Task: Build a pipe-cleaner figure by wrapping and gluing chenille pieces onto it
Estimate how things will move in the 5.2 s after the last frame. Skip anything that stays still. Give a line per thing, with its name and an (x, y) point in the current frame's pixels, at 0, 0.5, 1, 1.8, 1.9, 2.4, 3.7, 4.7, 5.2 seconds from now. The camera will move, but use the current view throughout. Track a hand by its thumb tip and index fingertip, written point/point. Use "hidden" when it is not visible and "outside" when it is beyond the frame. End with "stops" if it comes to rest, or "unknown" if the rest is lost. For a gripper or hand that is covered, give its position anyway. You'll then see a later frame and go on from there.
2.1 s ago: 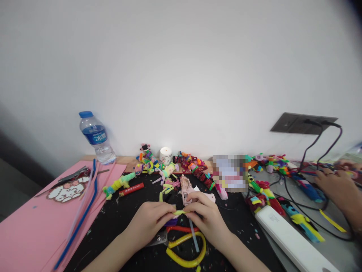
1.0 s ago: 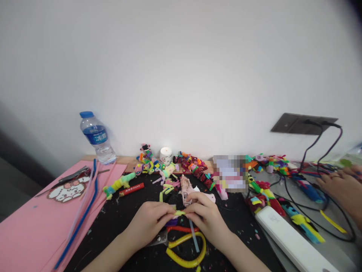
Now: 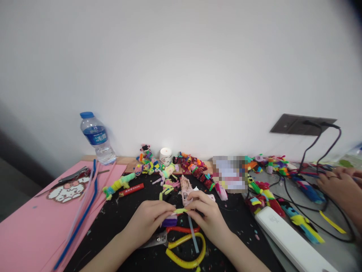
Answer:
pink hot glue gun: (187, 192) (187, 192) (187, 192) (187, 192) (187, 192) (187, 192) (194, 194) (193, 203) (195, 200)
yellow-green pipe-cleaner piece: (180, 211) (170, 208) stops
black pipe-cleaner piece: hidden hidden hidden hidden hidden hidden (167, 195) (178, 207) (178, 207)
left hand: (171, 211)/(177, 214) (164, 202)/(170, 203) (165, 209)/(171, 212) (148, 181)/(148, 181) (146, 180)/(147, 183) (152, 199)/(151, 198) (163, 194)/(162, 195) (175, 205)/(180, 210) (174, 204)/(180, 208)
right hand: (189, 209)/(185, 212) (195, 201)/(188, 200) (190, 217)/(178, 208) (189, 222)/(176, 213) (189, 222)/(176, 214) (192, 212)/(180, 202) (201, 199)/(197, 186) (189, 207)/(187, 198) (192, 204)/(187, 200)

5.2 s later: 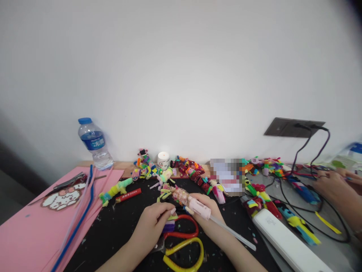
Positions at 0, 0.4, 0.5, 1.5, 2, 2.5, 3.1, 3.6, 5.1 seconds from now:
black pipe-cleaner piece: (175, 211) (176, 209) (176, 209) (168, 192) stops
left hand: (172, 208)/(178, 212) (171, 210)/(177, 211) (170, 210)/(177, 212) (163, 200)/(162, 207) (164, 201)/(164, 207) (163, 201)/(164, 205) stops
right hand: (189, 208)/(184, 203) (189, 207)/(185, 207) (190, 207)/(186, 207) (188, 209)/(193, 213) (188, 212)/(192, 214) (188, 210)/(193, 214) (188, 209)/(194, 213) (189, 208)/(192, 211) (192, 205)/(194, 209)

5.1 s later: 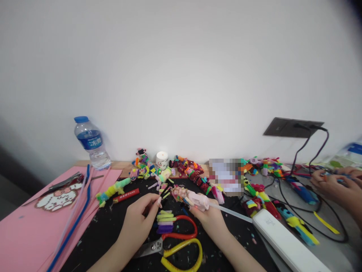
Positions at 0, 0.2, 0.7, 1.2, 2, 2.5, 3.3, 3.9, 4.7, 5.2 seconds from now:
pink hot glue gun: (192, 198) (193, 197) (187, 196) (185, 196) stops
black pipe-cleaner piece: (165, 193) (165, 193) (167, 197) (173, 206) (178, 215) stops
left hand: (160, 201)/(161, 204) (161, 201)/(162, 205) (162, 202)/(162, 208) (167, 210)/(166, 219) (173, 216)/(170, 226) (172, 218)/(170, 227) (170, 220)/(175, 219) stops
right hand: (191, 206)/(193, 209) (192, 204)/(192, 205) (195, 205)/(193, 188) (193, 212)/(188, 192) (189, 214)/(179, 209) (188, 213)/(180, 212) (187, 216)/(178, 214) (187, 216)/(179, 214) stops

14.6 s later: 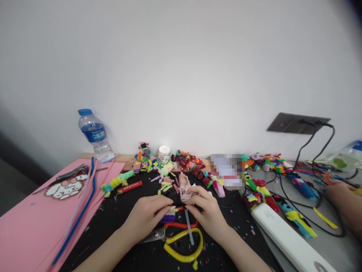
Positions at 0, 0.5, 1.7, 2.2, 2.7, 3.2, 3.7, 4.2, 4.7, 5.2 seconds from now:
black pipe-cleaner piece: (179, 203) (178, 203) (169, 210) hidden hidden hidden hidden hidden hidden hidden
yellow-green pipe-cleaner piece: (159, 193) (159, 193) (159, 193) (159, 193) (159, 197) (161, 189) (176, 210) (186, 193) stops
left hand: (170, 206)/(175, 206) (168, 205)/(174, 206) (164, 210)/(167, 210) (157, 188)/(161, 189) (157, 194)/(160, 194) (159, 188)/(157, 187) (173, 207)/(172, 209) (167, 218)/(173, 209) (164, 213)/(173, 207) (162, 212)/(172, 208)
right hand: (189, 204)/(186, 208) (189, 205)/(185, 207) (184, 217)/(175, 212) (184, 220)/(174, 210) (190, 206)/(182, 195) (194, 199)/(186, 194) (185, 211)/(180, 211) (196, 198)/(189, 198) stops

